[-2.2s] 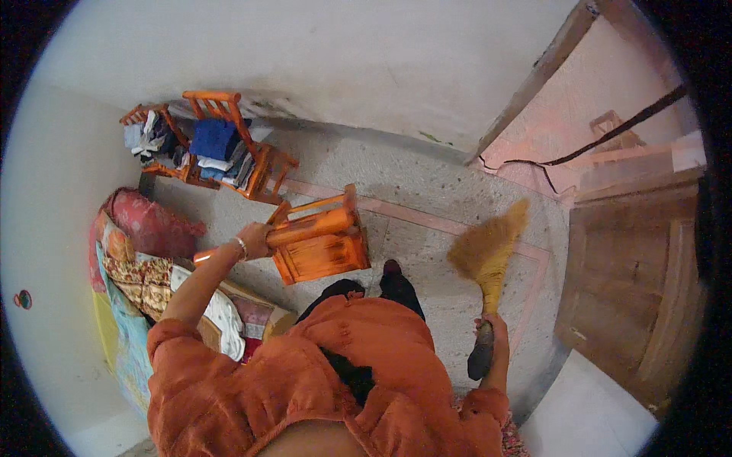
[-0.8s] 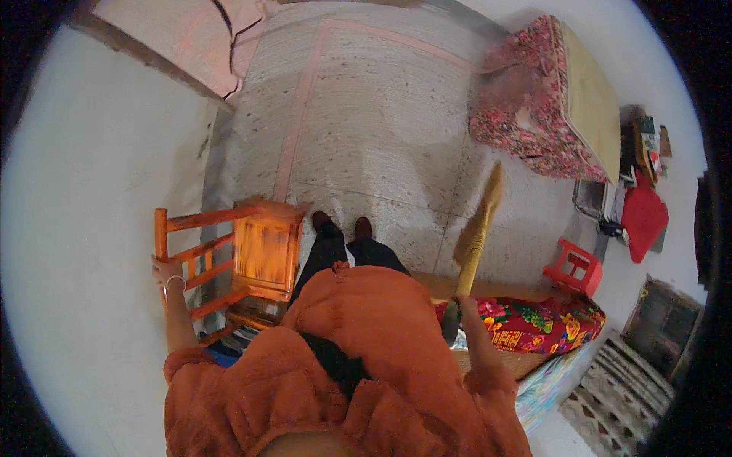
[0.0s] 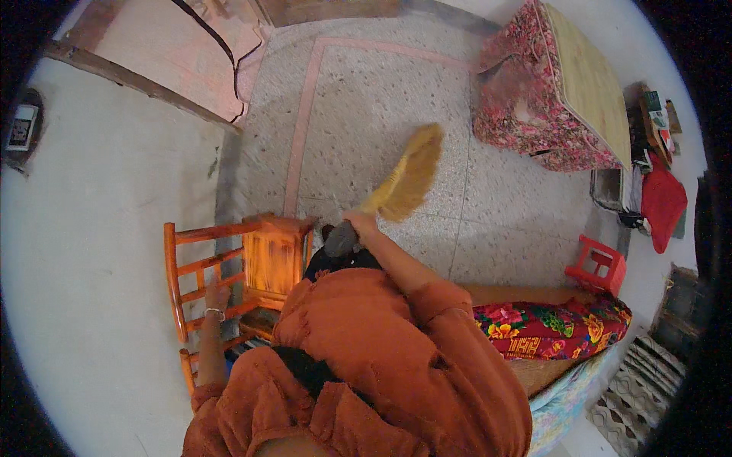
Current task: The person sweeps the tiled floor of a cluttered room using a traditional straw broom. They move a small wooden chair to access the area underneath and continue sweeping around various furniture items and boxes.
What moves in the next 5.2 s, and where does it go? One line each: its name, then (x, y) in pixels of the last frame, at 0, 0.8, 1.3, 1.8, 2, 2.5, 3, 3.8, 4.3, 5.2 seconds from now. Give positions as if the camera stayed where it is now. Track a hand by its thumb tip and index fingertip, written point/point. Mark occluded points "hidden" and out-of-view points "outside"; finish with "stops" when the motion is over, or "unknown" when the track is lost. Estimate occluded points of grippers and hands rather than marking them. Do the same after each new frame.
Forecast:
yellow straw broom: (391, 192) (425, 145) (421, 124) (471, 95) (455, 87) (330, 55) (398, 31) (459, 20) (403, 23) (368, 36)
left hand: (227, 287)/(217, 275) (258, 284)/(254, 269) (283, 244)/(278, 230) (311, 196)/(307, 184) (309, 215)/(307, 204) (289, 178)/(290, 165) (280, 124)/(280, 112) (337, 70)/(335, 62) (339, 109)/(330, 101) (298, 148)/(293, 140)
right hand: (341, 217)/(346, 216) (422, 207)/(433, 190) (428, 177)/(434, 162) (466, 135)/(469, 132) (437, 115)/(440, 117) (352, 90)/(351, 75) (418, 78)/(429, 69) (477, 48)/(477, 50) (404, 50)/(407, 49) (356, 54)/(355, 60)

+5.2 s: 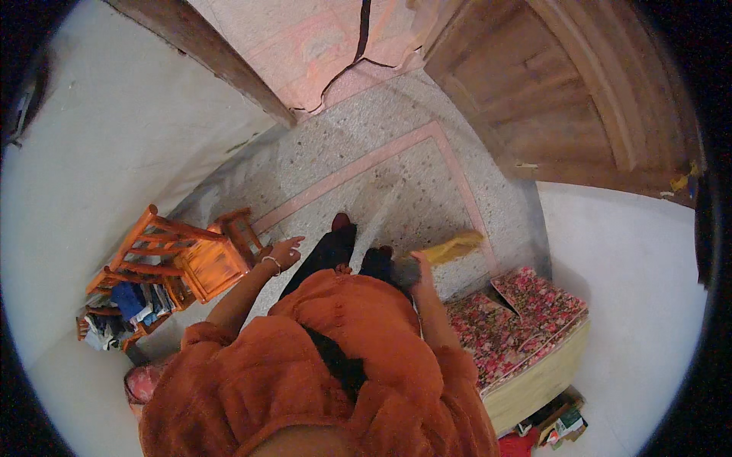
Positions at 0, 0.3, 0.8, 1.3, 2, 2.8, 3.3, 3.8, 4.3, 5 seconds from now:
yellow straw broom: (439, 252) (368, 184) (437, 153) (420, 104) (438, 140) (407, 113) (385, 15) (385, 29) (369, 5) outside
pink mesh door curtain with black trim: (337, 40) (337, 40) (337, 40) (337, 40) (337, 40) (337, 40) (337, 40) (337, 40) outside outside
left hand: (296, 255)/(303, 238) (288, 261)/(291, 244) (298, 247)/(301, 228) (355, 234)/(352, 214) (396, 258)/(385, 243) (402, 243)/(388, 233) (420, 177)/(404, 167) (371, 32)/(361, 20) outside outside
right hand: (412, 253)/(405, 257) (335, 203)/(330, 204) (420, 209)/(427, 202) (429, 147)/(429, 143) (485, 181)/(483, 180) (470, 115)/(465, 116) (422, 37)/(418, 31) (440, 58)/(434, 54) (397, 34)/(398, 31) outside

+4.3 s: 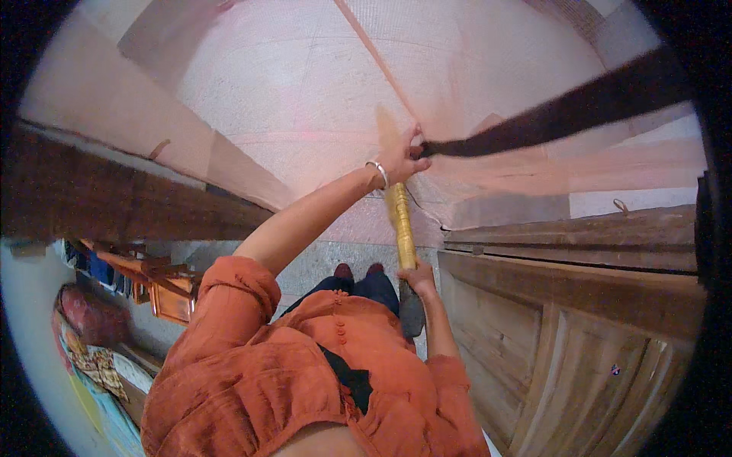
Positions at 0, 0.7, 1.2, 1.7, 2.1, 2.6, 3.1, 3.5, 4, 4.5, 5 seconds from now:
yellow straw broom: (400, 217) (480, 78) (493, 69) (492, 111) (472, 94) (428, 114) (378, 148) (372, 100) (381, 103) (338, 26) (405, 75)
pink mesh door curtain with black trim: (457, 146) (279, 104) (236, 184) (450, 265) stops
left hand: (426, 161)/(416, 127) (335, 15)/(281, 35) (214, 33)/(221, 41) (301, 28)/(304, 33) (399, 47)/(401, 47) (358, 58)/(362, 62) (324, 62)/(329, 66) (321, 60)/(327, 63) (286, 43)/(292, 46) (280, 35)/(286, 37) (292, 39)/(297, 42)
right hand: (398, 272)/(405, 263) (497, 120)/(491, 126) (534, 101)/(522, 107) (505, 152)/(493, 152) (454, 114)/(452, 121) (368, 104)/(385, 130) (319, 135)/(334, 153) (310, 107)/(333, 127) (336, 96)/(354, 109) (309, 43)/(331, 49) (359, 81)/(373, 91)

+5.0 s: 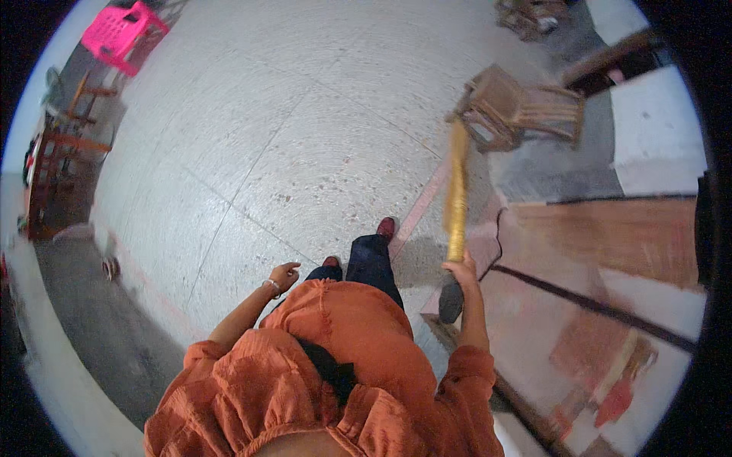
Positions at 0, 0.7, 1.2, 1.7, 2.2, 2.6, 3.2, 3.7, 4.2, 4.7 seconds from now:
yellow straw broom: (456, 208) (439, 178) (461, 200) (442, 145) (400, 125) (443, 85) (468, 78) (449, 48) (480, 60) (509, 28)
left hand: (297, 274)/(299, 265) (331, 246)/(331, 238) (342, 246)/(342, 237) (344, 232)/(344, 224) (342, 194)/(342, 189) (333, 148)/(334, 144) (336, 130)/(340, 126) (368, 109)/(371, 106) (398, 91)/(399, 88) (423, 59)/(427, 60)
right hand: (445, 264)/(454, 252) (454, 251)/(465, 224) (444, 249)/(449, 238) (457, 204)/(458, 188) (418, 163)/(417, 156) (432, 126)/(441, 121) (449, 101)/(456, 104) (451, 73)/(446, 76) (467, 73)/(467, 77) (500, 37)/(497, 38)

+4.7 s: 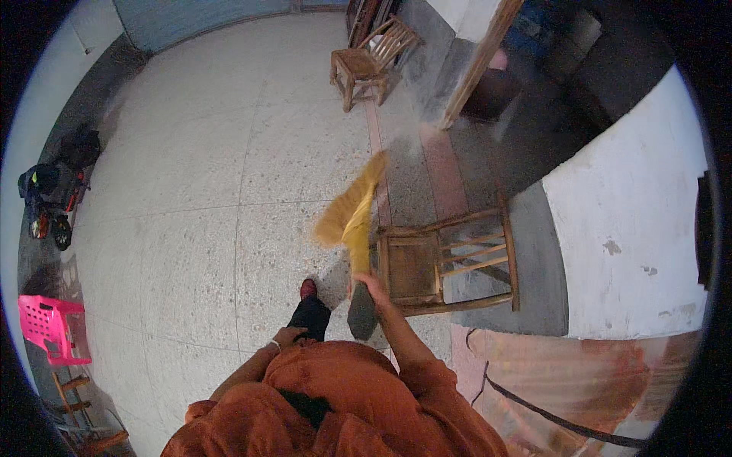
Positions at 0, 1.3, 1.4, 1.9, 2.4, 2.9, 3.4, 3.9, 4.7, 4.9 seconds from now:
yellow straw broom: (357, 234) (431, 185) (439, 185) (454, 177) (485, 153) (519, 147) (518, 158) stops
left hand: (305, 345)/(307, 331) (317, 209)/(321, 203) (322, 202)/(327, 196) (388, 132)/(394, 133) (477, 63)/(482, 63) (500, 28)/(504, 23) unknown
right hand: (357, 275)/(354, 275) (421, 192)/(415, 192) (425, 193)/(420, 193) (439, 185)/(440, 188) (467, 163)/(463, 167) (506, 154)/(502, 158) (500, 143)/(496, 146) (505, 149)/(501, 153) (508, 158)/(504, 160) (510, 160)/(505, 162)

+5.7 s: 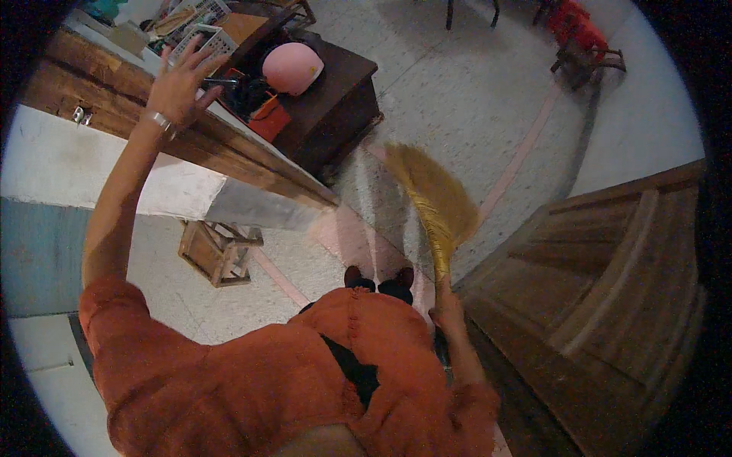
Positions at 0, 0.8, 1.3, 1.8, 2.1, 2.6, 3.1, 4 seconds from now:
yellow straw broom: (439, 228) (421, 184) (435, 183) (432, 201) (415, 183) (431, 200) (430, 208) (482, 261)
left hand: (210, 87)/(220, 54) (150, 120)/(155, 93) (151, 119)/(156, 93) (150, 121)/(155, 96) (148, 122)/(155, 96) (149, 120)/(155, 93) (147, 124)/(153, 96) (163, 127)/(160, 110)
right hand: (435, 307)/(447, 279) (430, 235)/(434, 217) (449, 238)/(453, 217) (437, 258)/(445, 231) (422, 237)/(427, 216) (416, 264)/(436, 243) (427, 269)/(438, 245) (467, 280)/(459, 287)

